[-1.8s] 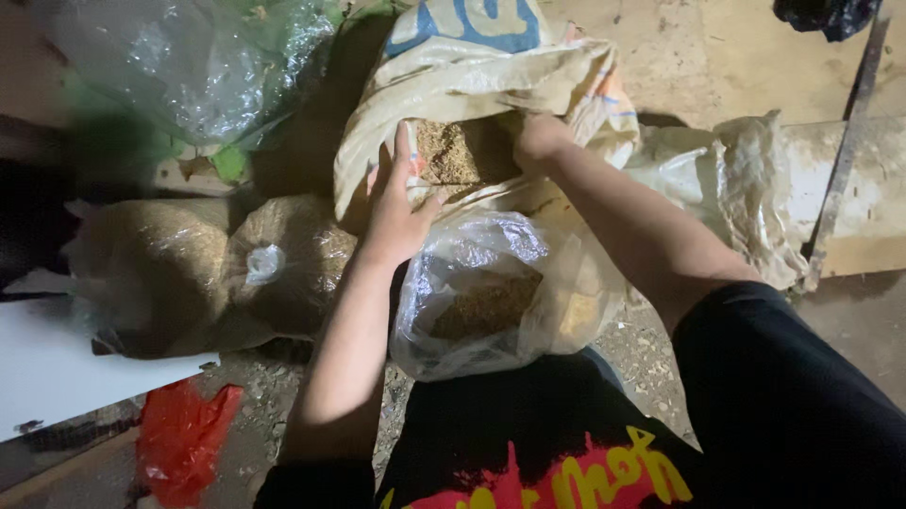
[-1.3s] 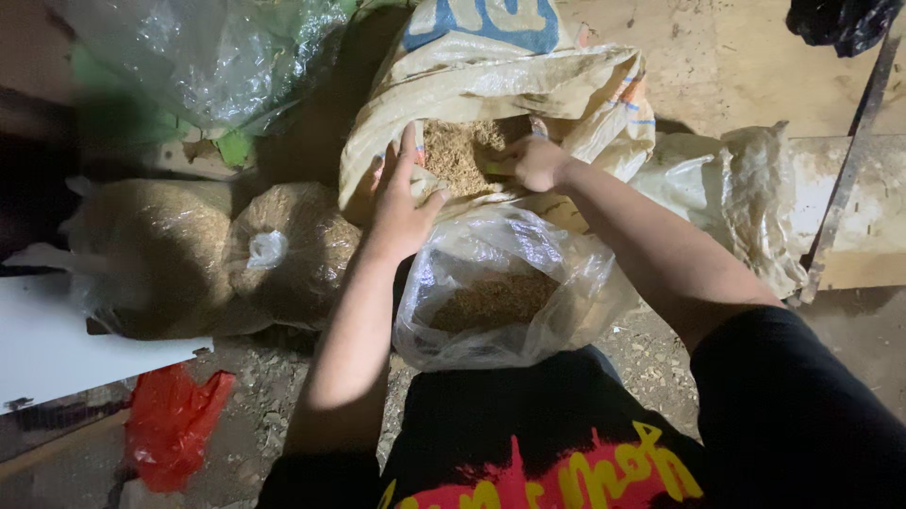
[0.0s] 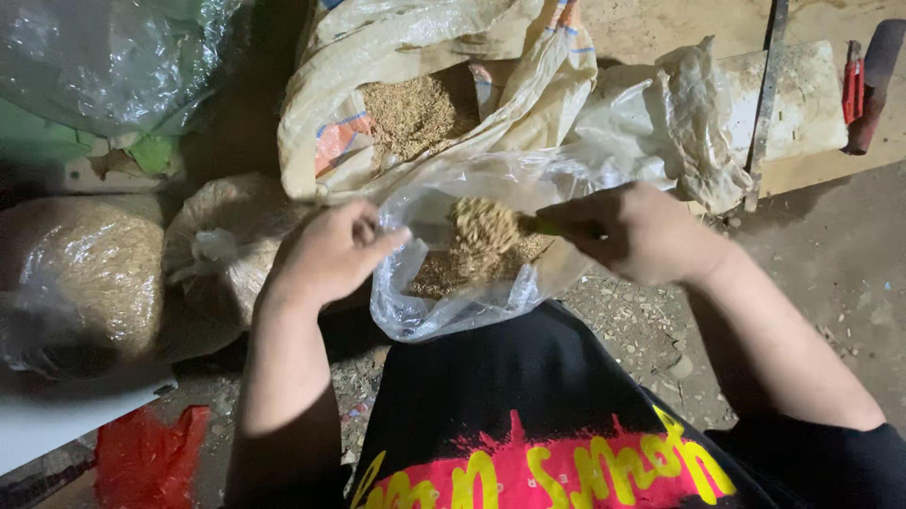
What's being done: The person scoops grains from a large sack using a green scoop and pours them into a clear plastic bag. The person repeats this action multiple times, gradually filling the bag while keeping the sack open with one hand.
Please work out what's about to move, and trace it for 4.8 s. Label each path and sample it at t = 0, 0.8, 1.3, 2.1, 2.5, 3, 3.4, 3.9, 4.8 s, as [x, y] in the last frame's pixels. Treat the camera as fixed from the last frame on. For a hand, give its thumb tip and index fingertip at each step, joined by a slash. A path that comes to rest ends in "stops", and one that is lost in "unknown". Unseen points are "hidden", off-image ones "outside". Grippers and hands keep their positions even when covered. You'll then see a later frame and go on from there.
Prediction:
green plastic scoop: [527, 223] [493, 110] [467, 116] [437, 123] [443, 117] [482, 118] [520, 138] [485, 204] [437, 141]
large woven grain sack: [439, 85] [421, 61] [423, 52] [421, 53] [424, 58] [439, 74] [425, 72] [420, 86] [424, 72]
left hand: [400, 239]/[378, 240] [383, 156]/[381, 164] [393, 151]/[364, 105] [408, 148]/[374, 106] [423, 127]/[383, 76] [403, 82]/[378, 83] [365, 127]/[365, 121] [351, 196]/[361, 182] [390, 146]/[363, 93]
right hand: [563, 239]/[531, 222] [521, 110]/[515, 108] [478, 114]/[483, 103] [444, 132]/[434, 120] [468, 118]/[459, 117] [526, 119]/[495, 113] [576, 123]/[544, 124] [549, 216]/[528, 210] [461, 88]/[461, 87]

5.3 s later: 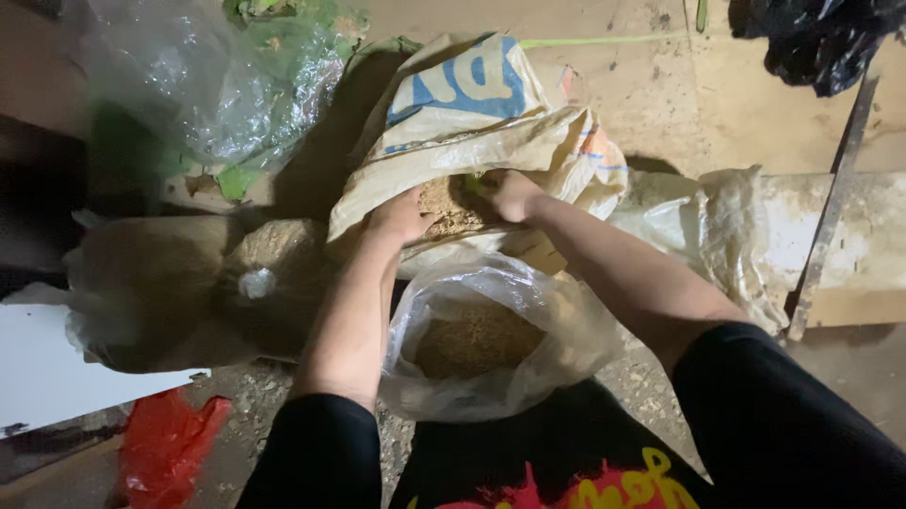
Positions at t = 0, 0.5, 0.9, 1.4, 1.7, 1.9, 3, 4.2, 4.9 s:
green plastic scoop: [474, 185] [477, 201] [472, 201] [523, 203] [569, 269] [568, 320] [630, 351] [577, 241] hidden
large woven grain sack: [478, 151] [482, 157] [482, 161] [491, 177] [483, 167] [483, 167] [483, 167] [487, 199] [481, 174]
open clear plastic bag of grain: [488, 336] [488, 336] [488, 336] [488, 336] [488, 336] [488, 336] [521, 355] [492, 368] [492, 368]
left hand: [437, 219]/[419, 171] [434, 205]/[423, 169] [427, 219]/[415, 188] [422, 230]/[421, 207] [403, 287]/[406, 256] [368, 357]/[368, 317] [430, 428]/[437, 410] [416, 288]/[414, 264] [457, 200]/[459, 149]
right hand: [484, 197]/[484, 189] [499, 215]/[487, 204] [512, 200]/[495, 195] [571, 200]/[555, 198] [638, 263]/[610, 246] [622, 349]/[598, 323] [641, 418]/[650, 393] [617, 269]/[609, 247] [521, 191]/[527, 173]

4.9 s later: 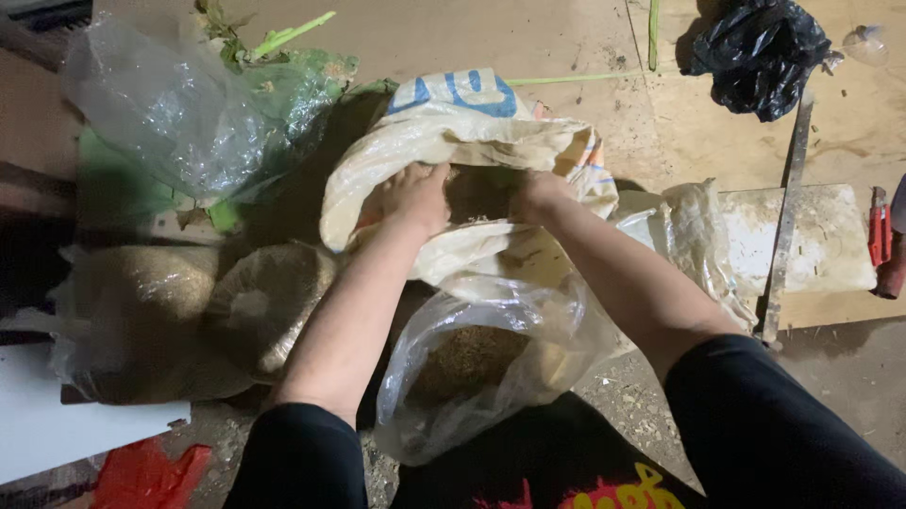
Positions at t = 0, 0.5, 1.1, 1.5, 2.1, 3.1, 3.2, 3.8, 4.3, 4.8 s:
green plastic scoop: hidden hidden [471, 224] [475, 217] [494, 210] [516, 385] [481, 374] [627, 293] [477, 168] hidden
large woven grain sack: [464, 181] [449, 172] [447, 175] [449, 182] [453, 188] [419, 224] [419, 224] [419, 224] [464, 192] [475, 187]
left hand: [443, 208]/[444, 163] [416, 239]/[408, 192] [434, 236]/[417, 193] [449, 231]/[424, 183] [426, 215]/[419, 190] [422, 301]/[411, 301] [425, 299]/[413, 300] [413, 272]/[415, 272] [456, 206]/[446, 152] [437, 240]/[432, 192]
right hand: [503, 204]/[507, 188] [490, 224]/[495, 223] [486, 233]/[459, 219] [497, 223]/[478, 217] [511, 210]/[499, 206] [530, 405]/[524, 375] [499, 396]/[491, 366] [643, 339]/[634, 301] [505, 210]/[508, 200] [497, 178]/[495, 163]

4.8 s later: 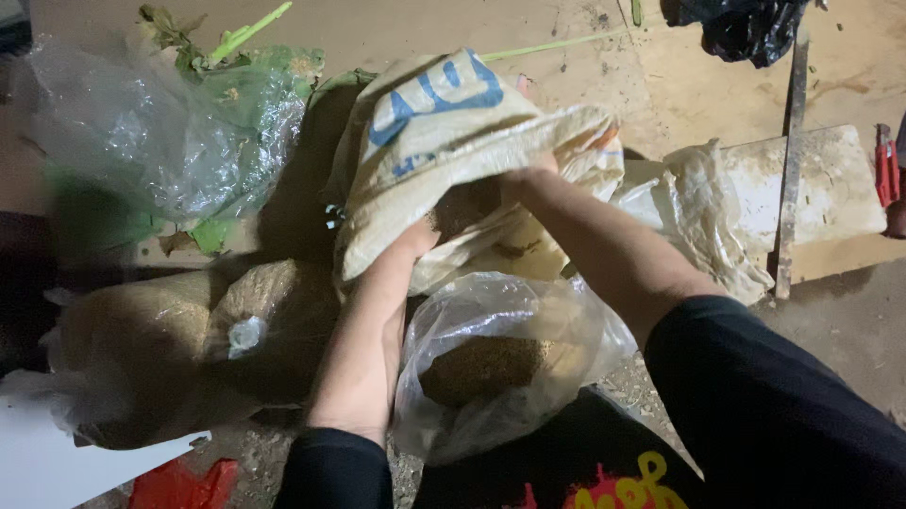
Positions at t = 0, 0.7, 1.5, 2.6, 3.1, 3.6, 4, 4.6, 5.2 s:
green plastic scoop: hidden hidden [477, 201] [557, 294] [545, 327] [472, 181] [461, 194] [449, 210] [477, 207]
large woven grain sack: [474, 167] [460, 160] [461, 176] [453, 205] [451, 200] [458, 190] [450, 172] [450, 191] [456, 184]
left hand: [437, 226]/[427, 175] [441, 218]/[424, 178] [460, 207]/[440, 170] [406, 247]/[414, 222] [399, 262]/[407, 239] [420, 188]/[365, 132] [413, 199]/[380, 149] [408, 196]/[358, 141] [422, 211]/[416, 178]
right hand: [490, 152]/[486, 136] [464, 185]/[457, 174] [506, 205]/[499, 202] [610, 302]/[575, 284] [611, 352]/[584, 332] [509, 183]/[497, 171] [471, 137]/[472, 132] [471, 213]/[453, 205] [513, 210]/[482, 206]

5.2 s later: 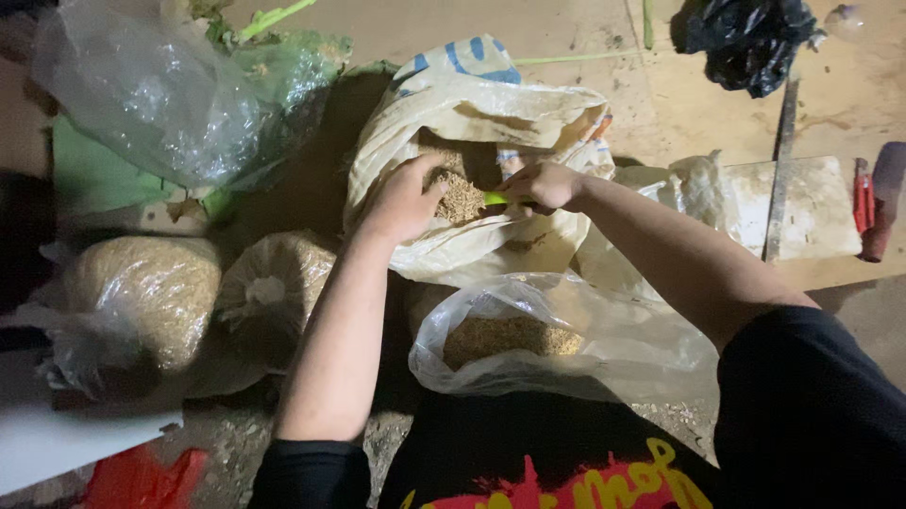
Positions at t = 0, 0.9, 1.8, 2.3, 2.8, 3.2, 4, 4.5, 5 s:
green plastic scoop: [490, 198] [605, 267] [608, 206] [474, 176] [481, 213] [487, 241] hidden hidden [483, 194]
open clear plastic bag of grain: [538, 339] [538, 339] [514, 350] [505, 344] stops
left hand: [444, 185]/[441, 156] [463, 309]/[457, 268] [462, 303]/[467, 300] [477, 262]/[476, 271] [462, 233]/[458, 243] [475, 279]/[484, 271] [439, 222]/[421, 188] [433, 238]/[428, 208] [445, 261]/[444, 240]
right hand: [524, 203]/[495, 198] [655, 258]/[618, 250] [646, 238]/[653, 232] [505, 187]/[491, 183] [535, 181]/[544, 173] [517, 223]/[523, 222] [479, 198]/[487, 199] [476, 220]/[493, 217] [490, 199]/[497, 191]

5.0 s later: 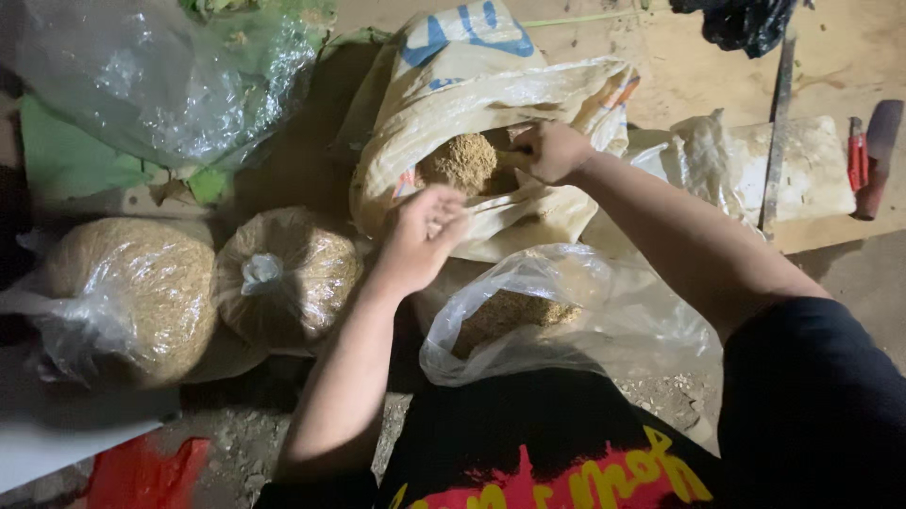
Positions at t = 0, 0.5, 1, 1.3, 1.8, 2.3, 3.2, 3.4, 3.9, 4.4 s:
green plastic scoop: [498, 157] [542, 153] [599, 230] [561, 280] [537, 295] [559, 167] hidden hidden hidden [500, 167]
open clear plastic bag of grain: [545, 317] [531, 307] [526, 296] [520, 298] [519, 308] [519, 300] stops
left hand: [473, 222]/[469, 202] [486, 259]/[487, 250] [454, 225]/[454, 230] [457, 229]/[449, 229] [449, 247]/[451, 237] [435, 217]/[442, 215] [441, 217]/[421, 160] [442, 214]/[415, 158] [454, 201]/[415, 152] [458, 200]/[428, 169]
right hand: [507, 161]/[512, 154] [559, 157]/[552, 146] [623, 233]/[605, 220] [581, 285]/[580, 276] [569, 298]/[575, 285] [616, 178]/[598, 173] [516, 155]/[518, 150] [492, 177]/[494, 170] [466, 185]/[453, 171] [520, 175]/[499, 162]

